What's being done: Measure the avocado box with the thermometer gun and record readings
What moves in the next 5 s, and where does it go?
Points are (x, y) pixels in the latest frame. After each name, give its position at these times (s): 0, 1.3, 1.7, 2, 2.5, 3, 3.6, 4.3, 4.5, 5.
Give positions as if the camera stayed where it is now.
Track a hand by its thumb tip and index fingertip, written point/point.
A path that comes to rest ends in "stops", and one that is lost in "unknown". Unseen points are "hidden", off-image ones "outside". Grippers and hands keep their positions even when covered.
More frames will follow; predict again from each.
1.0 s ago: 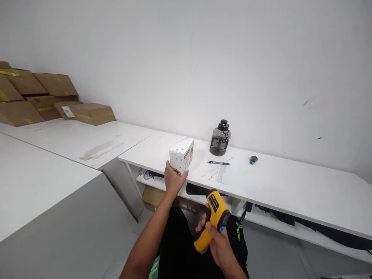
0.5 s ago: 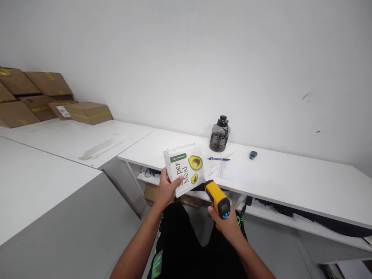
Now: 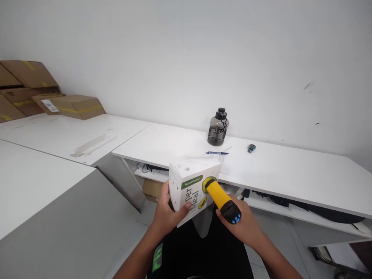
white avocado box: (192, 190) (197, 190) (197, 190) (194, 188) (177, 173) (177, 168) (175, 139) (172, 139) stops
yellow thermometer gun: (223, 201) (230, 213) (230, 214) (230, 203) (233, 193) (230, 193) (199, 162) (186, 153) stops
left hand: (189, 202)/(175, 179) (191, 212)/(177, 184) (190, 213)/(177, 184) (189, 200)/(176, 179) (179, 182)/(165, 174) (179, 178)/(164, 170) (179, 148)/(164, 142) (178, 149)/(162, 144) (179, 149)/(163, 143) (179, 149)/(159, 139)
right hand: (219, 211)/(219, 205) (229, 223)/(226, 216) (228, 223)/(229, 221) (222, 210)/(225, 207) (222, 203)/(226, 192) (218, 203)/(223, 187) (195, 171)/(200, 163) (181, 155)/(187, 152) (200, 149)/(201, 144) (223, 153)/(222, 153)

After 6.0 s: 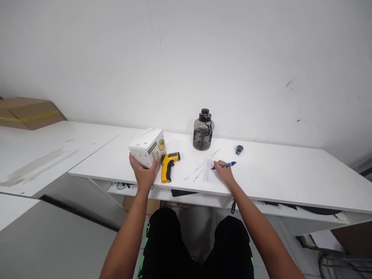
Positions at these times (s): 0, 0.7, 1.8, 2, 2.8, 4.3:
blue pen: (224, 166) (223, 166) (223, 166) (224, 166) (226, 166) (211, 162)
right hand: (215, 161)/(216, 169) (214, 163)/(217, 170) (214, 162)/(219, 170) (215, 162)/(219, 170) (219, 157)/(218, 166) (220, 160)/(219, 157)

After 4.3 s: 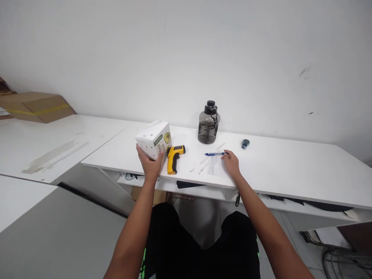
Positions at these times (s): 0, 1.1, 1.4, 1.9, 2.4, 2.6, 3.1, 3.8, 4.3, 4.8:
white avocado box: (154, 140) (157, 139) (157, 139) (159, 138) (162, 146) (175, 166) (187, 191) (193, 191) (181, 177) (160, 146)
yellow thermometer gun: (174, 157) (177, 157) (177, 154) (230, 197) (237, 203) (221, 197) (226, 212) (231, 214) (231, 206) (231, 198)
left hand: (163, 153)/(136, 145) (166, 152)/(144, 144) (167, 152)/(145, 144) (166, 153)/(147, 145) (165, 154)/(146, 144) (169, 177)/(154, 159) (178, 213)/(160, 176) (181, 217)/(162, 178) (175, 193)/(156, 168) (168, 159)/(146, 151)
right hand: (225, 154)/(223, 151) (170, 163)/(178, 159) (174, 168)/(182, 154) (224, 207)/(222, 197) (226, 213)/(224, 208) (213, 218)/(216, 208) (227, 231)/(218, 214) (232, 235)/(223, 221) unknown

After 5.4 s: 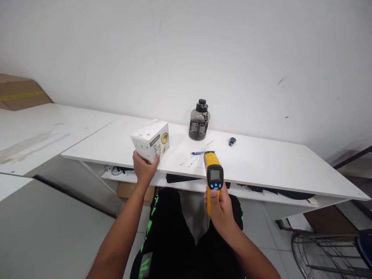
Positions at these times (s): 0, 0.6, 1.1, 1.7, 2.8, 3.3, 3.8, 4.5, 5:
yellow thermometer gun: (214, 177) (214, 178) (188, 164) (170, 154) stops
blue pen: (202, 153) (202, 153) (202, 153) (202, 153) (215, 154) stops

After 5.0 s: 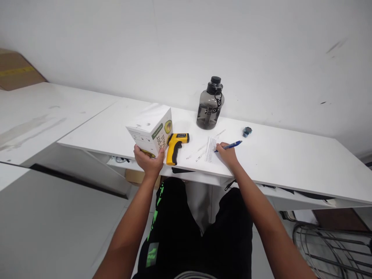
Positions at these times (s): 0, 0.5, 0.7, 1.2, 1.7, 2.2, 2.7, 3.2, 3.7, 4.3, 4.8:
white avocado box: (151, 130) (151, 131) (152, 131) (151, 131) (151, 132) (151, 131) (151, 131) (152, 132) (153, 131) (154, 131) (153, 138)
yellow thermometer gun: (176, 146) (176, 146) (176, 146) (176, 146) (176, 146) (176, 146) (176, 146) (176, 146) (176, 142) (196, 156) (208, 182)
blue pen: (228, 146) (229, 147) (229, 147) (232, 147) (230, 149) (221, 147) (209, 142) (211, 147) stops
left hand: (162, 150)/(136, 143) (163, 150)/(136, 143) (163, 150)/(137, 143) (163, 150)/(136, 143) (162, 150)/(136, 143) (161, 149)/(136, 143) (161, 149)/(136, 143) (162, 149)/(138, 141) (162, 149)/(139, 142) (162, 149)/(140, 143) (153, 151)/(139, 142)
right hand: (217, 145)/(220, 152) (218, 145)/(220, 152) (218, 145)/(220, 152) (220, 141)/(218, 149) (221, 140)/(220, 139) (224, 144)/(223, 134) (219, 144)/(216, 142) (212, 142)/(211, 135) (164, 154)/(178, 146) (197, 168)/(190, 156) (197, 197)/(197, 182)

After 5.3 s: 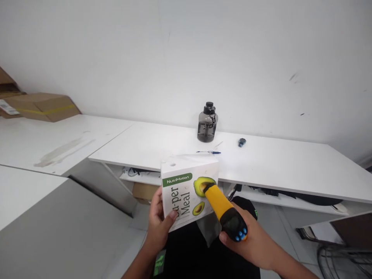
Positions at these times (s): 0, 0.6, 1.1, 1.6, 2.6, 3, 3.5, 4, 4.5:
white avocado box: (188, 192) (188, 193) (173, 167) (173, 152) (174, 151) (167, 145) stops
yellow thermometer gun: (226, 212) (218, 215) (225, 195) (243, 182) (231, 182) (192, 162) (183, 159) stops
blue pen: (209, 152) (209, 152) (209, 152) (209, 152) (209, 152) (209, 152) (209, 152) (205, 152) (225, 157)
left hand: (174, 209)/(165, 187) (174, 213)/(164, 190) (168, 180)/(154, 170) (175, 167)/(161, 157) (176, 167)/(161, 157) (171, 158)/(154, 153) stops
right hand: (221, 235)/(225, 227) (215, 239)/(217, 228) (226, 207)/(218, 197) (239, 199)/(233, 188) (223, 189)/(223, 183) (187, 167)/(195, 160) (178, 156)/(184, 150) (215, 154)/(214, 153) (215, 152)/(216, 157)

